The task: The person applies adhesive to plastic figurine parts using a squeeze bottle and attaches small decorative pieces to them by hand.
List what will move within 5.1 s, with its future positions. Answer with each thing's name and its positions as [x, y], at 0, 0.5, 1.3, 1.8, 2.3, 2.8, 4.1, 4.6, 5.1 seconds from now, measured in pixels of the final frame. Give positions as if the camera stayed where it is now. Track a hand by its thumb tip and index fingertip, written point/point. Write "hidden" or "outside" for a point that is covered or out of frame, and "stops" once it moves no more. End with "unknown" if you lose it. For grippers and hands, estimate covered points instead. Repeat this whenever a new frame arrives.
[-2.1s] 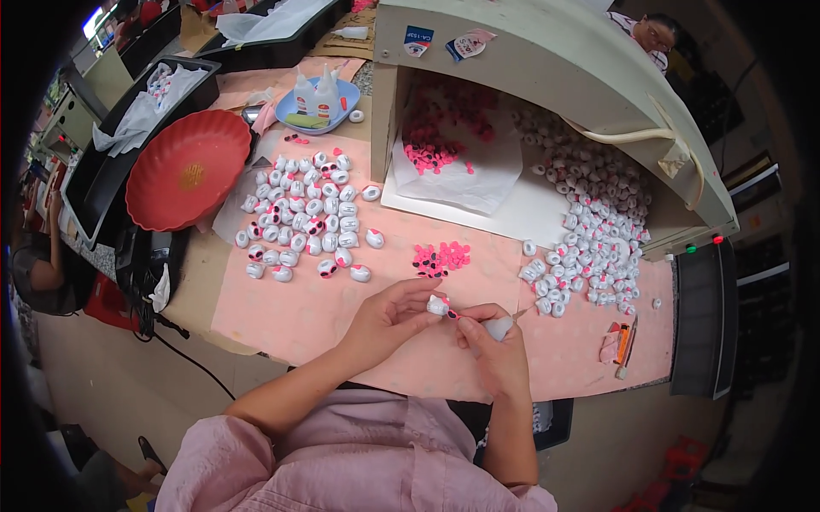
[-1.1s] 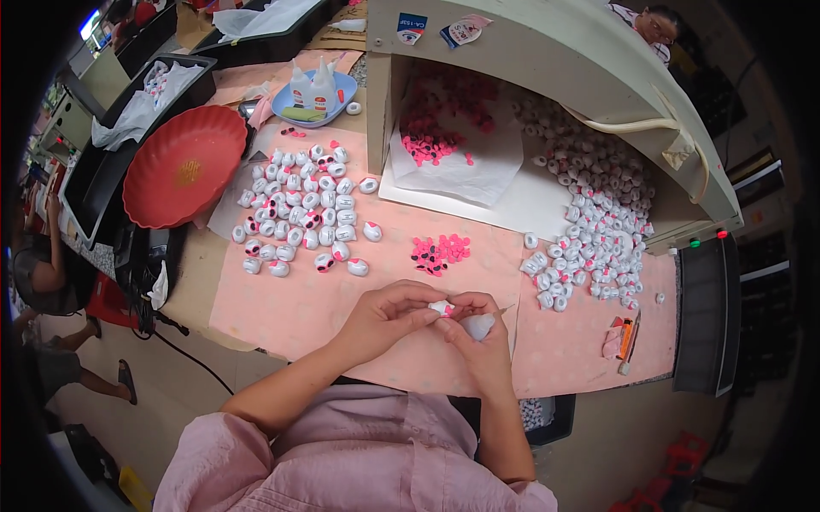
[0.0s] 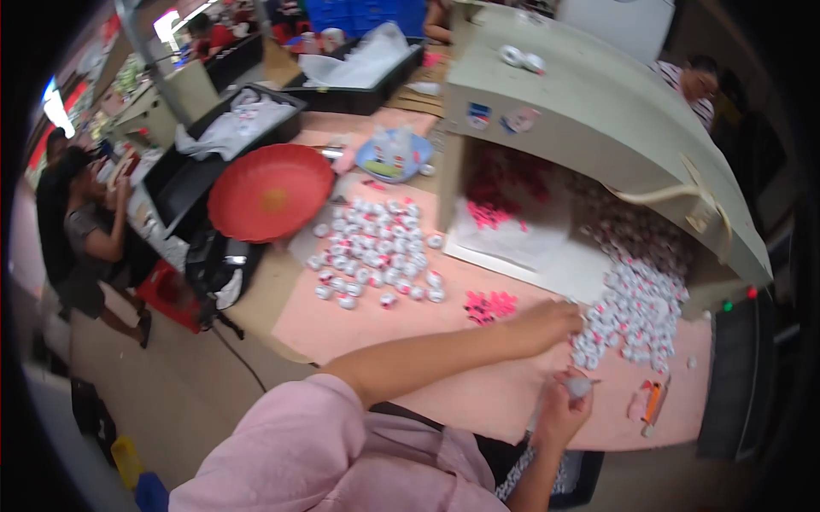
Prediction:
translucent glue squeeze bottle: [578, 387] [569, 374] [523, 384] [522, 385] [524, 385] [526, 385] [523, 358] [523, 369] [517, 369]
white figurine head with pink bow: hidden [498, 343] [480, 345] [480, 345] [481, 346] [481, 346] [473, 333] [481, 347] [484, 352]
left hand: [566, 339]/[575, 332] [498, 331]/[509, 321] [475, 358]/[486, 337] [474, 359]/[486, 335] [472, 359]/[482, 338] [472, 361]/[482, 340] [468, 340]/[479, 319] [474, 359]/[486, 337] [473, 361]/[487, 344]
right hand: [556, 386]/[567, 372] [575, 380]/[567, 375] [516, 382]/[529, 378] [518, 383]/[527, 383] [521, 384]/[529, 384] [520, 383]/[530, 382] [493, 349]/[499, 344] [491, 364]/[495, 359] [486, 363]/[500, 354]

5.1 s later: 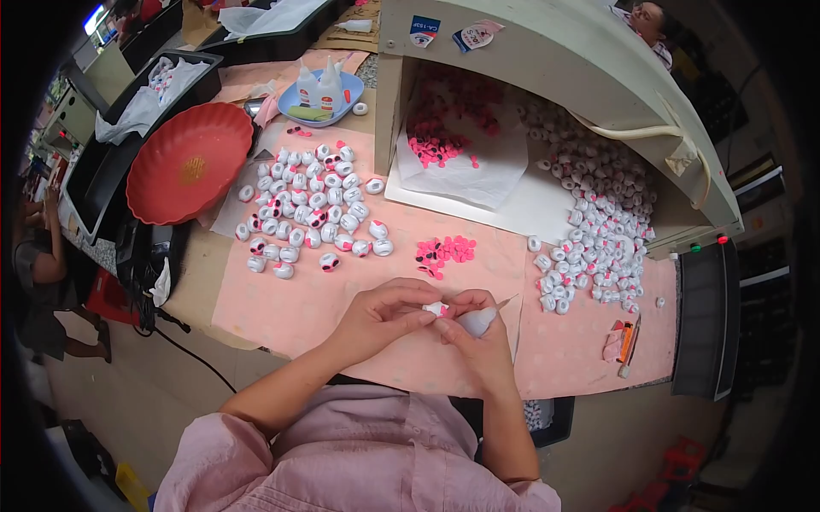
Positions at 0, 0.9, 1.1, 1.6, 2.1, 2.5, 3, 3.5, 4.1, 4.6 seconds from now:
translucent glue squeeze bottle: [477, 320] [527, 334] [539, 332] [508, 339] [496, 337] [492, 341] [498, 340] [500, 339] [455, 286] [484, 310]
white figurine head with pink bow: [436, 308] [391, 268] stops
white figurine head with pink bow: [534, 243] [534, 243] [533, 245] [441, 299] [441, 300] [441, 302] [442, 302] [441, 300] [412, 300] [411, 293]
left hand: [425, 318]/[437, 297] [509, 257]/[521, 235] [529, 252]/[537, 236] [440, 314]/[450, 288] [436, 312]/[448, 289] [436, 314]/[449, 289] [435, 315]/[444, 290] [433, 313]/[441, 289] [408, 316]/[414, 286] [410, 310]/[415, 278]
right hand: [441, 319]/[453, 305] [505, 325]/[519, 313] [520, 331]/[525, 320] [513, 338]/[516, 331] [492, 336]/[500, 331] [488, 339]/[495, 334] [495, 339]/[502, 335] [499, 335]/[504, 335] [445, 286]/[453, 273] [470, 311]/[473, 294]

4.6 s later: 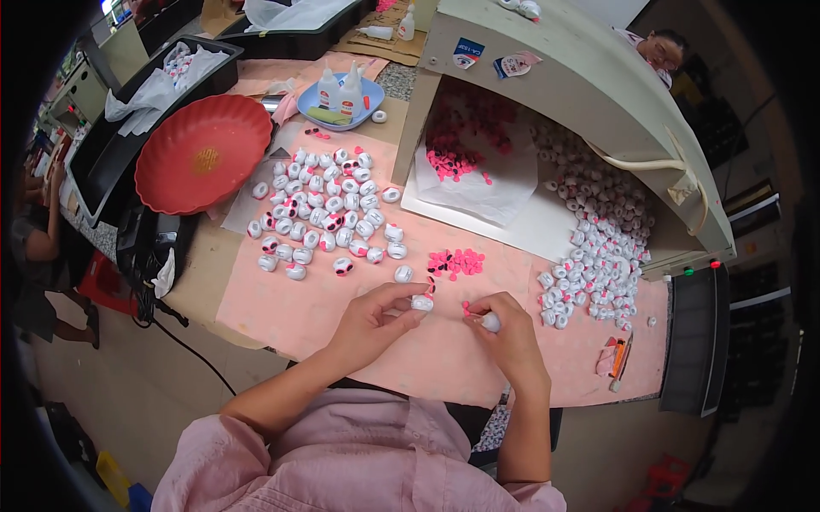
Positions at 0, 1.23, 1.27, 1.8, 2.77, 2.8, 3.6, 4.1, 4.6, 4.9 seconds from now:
translucent glue squeeze bottle: [488, 321] [484, 349] [483, 348] [481, 347] [544, 345] [545, 346] [495, 349] [478, 342] [477, 349] [495, 340]
white figurine head with pink bow: [404, 274] [404, 274] [404, 274] [404, 274] [404, 274] [404, 274] [388, 274] [446, 332] [438, 343] [366, 280]
white figurine head with pink bow: [422, 302] [439, 334] [441, 333] [447, 334] [406, 267] stops
white figurine head with pink bow: hidden hidden hidden hidden [511, 310] [501, 314] [404, 300] stops
tiny pink sunglasses piece: hidden hidden hidden hidden hidden hidden [382, 276] [441, 337] [437, 346] hidden
tiny pink sunglasses piece: [466, 308] [444, 339] [444, 338] [449, 338] hidden hidden hidden hidden hidden hidden
left hand: [419, 318]/[426, 288] [426, 341]/[444, 320] [428, 342]/[445, 321] [431, 340]/[444, 324] [509, 319]/[513, 302] [499, 321]/[505, 305] [384, 292]/[391, 264] [426, 344]/[444, 315] [420, 343]/[432, 329] [368, 298]/[376, 274]
right hand: [475, 322]/[479, 306] [447, 343]/[453, 339] [448, 343]/[454, 338] [445, 344]/[453, 328] [546, 347]/[550, 338] [547, 349]/[550, 340] [470, 342]/[492, 333] [443, 341]/[462, 328] [434, 351]/[459, 337] [462, 336]/[466, 327]

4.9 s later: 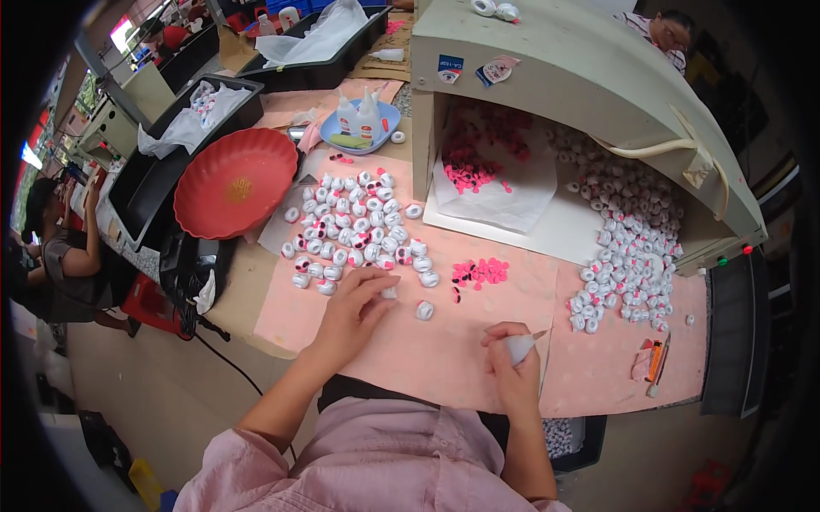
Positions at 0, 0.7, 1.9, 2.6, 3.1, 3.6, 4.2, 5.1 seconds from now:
translucent glue squeeze bottle: [519, 347] [520, 346] [508, 355] [512, 356] [515, 354] [510, 324] [503, 340] [488, 339]
white figurine head with pink bow: [424, 310] [457, 324] hidden [457, 322] [457, 323] [430, 314] [443, 317] [456, 331]
left hand: [393, 310]/[400, 287] [458, 338]/[469, 314] unknown
right hand: [485, 344]/[490, 335] [511, 349]/[518, 340] [502, 356]/[513, 346] [506, 357]/[517, 350] [509, 353]/[520, 348] [488, 315]/[505, 304] [469, 333]/[467, 328] [456, 341]/[466, 328]

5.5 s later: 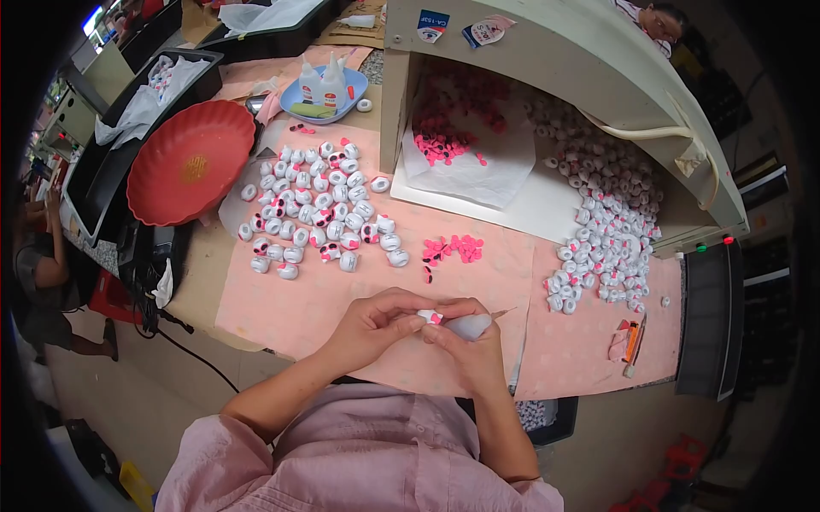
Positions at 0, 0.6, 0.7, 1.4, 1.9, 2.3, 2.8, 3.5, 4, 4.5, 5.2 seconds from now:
translucent glue squeeze bottle: [469, 326] [545, 342] [559, 347] [551, 339] [498, 341] [496, 340] [497, 341] [500, 340] [489, 314] [448, 278] [479, 325]
white figurine head with pink bow: [429, 316] [366, 251] stops
white figurine head with pink bow: hidden hidden hidden [488, 311] [434, 302] [435, 306] [435, 305] [435, 304] [391, 282] [379, 266] [429, 316]
tiny pink sunglasses piece: [428, 274] [428, 274] [428, 274] [428, 274] [428, 274] [428, 274] [428, 274] [428, 274] [428, 274] [427, 266] [435, 322]
left hand: [418, 322]/[431, 303] [394, 285]/[405, 254] [474, 292]/[496, 270] [486, 321]/[498, 303] [433, 316]/[438, 292] [433, 320]/[440, 294] [433, 320]/[439, 295] [431, 319]/[437, 293] [393, 299]/[390, 272] [377, 281]/[372, 257] [419, 329]/[435, 298]
right hand: [429, 329]/[440, 312] [514, 329]/[521, 318] [535, 332]/[552, 323] [550, 340]/[550, 335] [497, 342]/[506, 334] [494, 341]/[502, 333] [494, 342]/[503, 337] [498, 338]/[507, 336] [476, 314]/[490, 310] [436, 281]/[438, 265] [444, 332]/[449, 329]

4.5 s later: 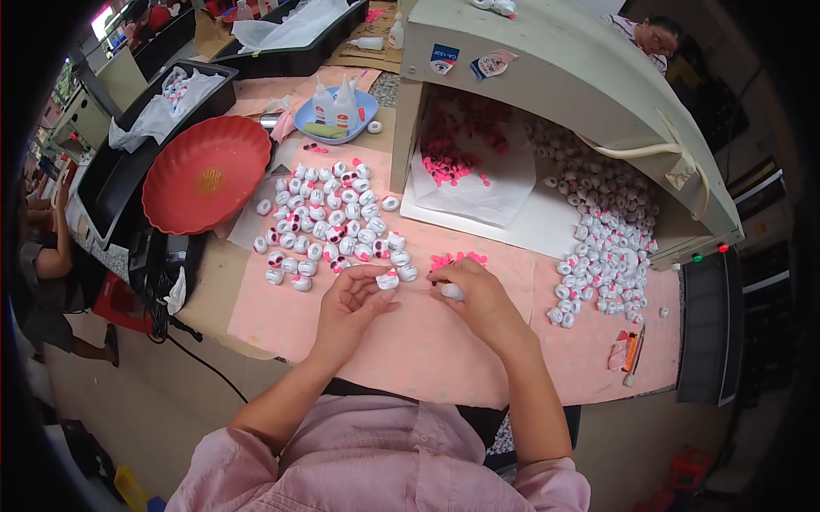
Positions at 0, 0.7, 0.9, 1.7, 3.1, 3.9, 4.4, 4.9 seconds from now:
translucent glue squeeze bottle: [452, 292] [482, 335] [481, 334] [482, 341] [570, 357] [501, 346] stops
white figurine head with pink bow: [387, 280] [435, 328] [438, 332] [446, 331] [378, 285] stops
white figurine head with pink bow: [555, 315] [555, 315] [555, 315] [555, 315] [518, 318] [446, 314] stops
tiny pink sunglasses piece: [433, 280] [441, 333] [440, 338] [450, 336] hidden hidden hidden hidden
left hand: [385, 294]/[381, 272] [425, 340]/[441, 311] [427, 342]/[445, 319] [434, 339]/[445, 319] [515, 312]/[523, 309] [438, 327]/[454, 301] stops
right hand: [441, 295]/[443, 280] [448, 342]/[454, 340] [449, 343]/[456, 341] [443, 343]/[451, 323] [570, 357]/[566, 351] [498, 347]/[506, 337] stops

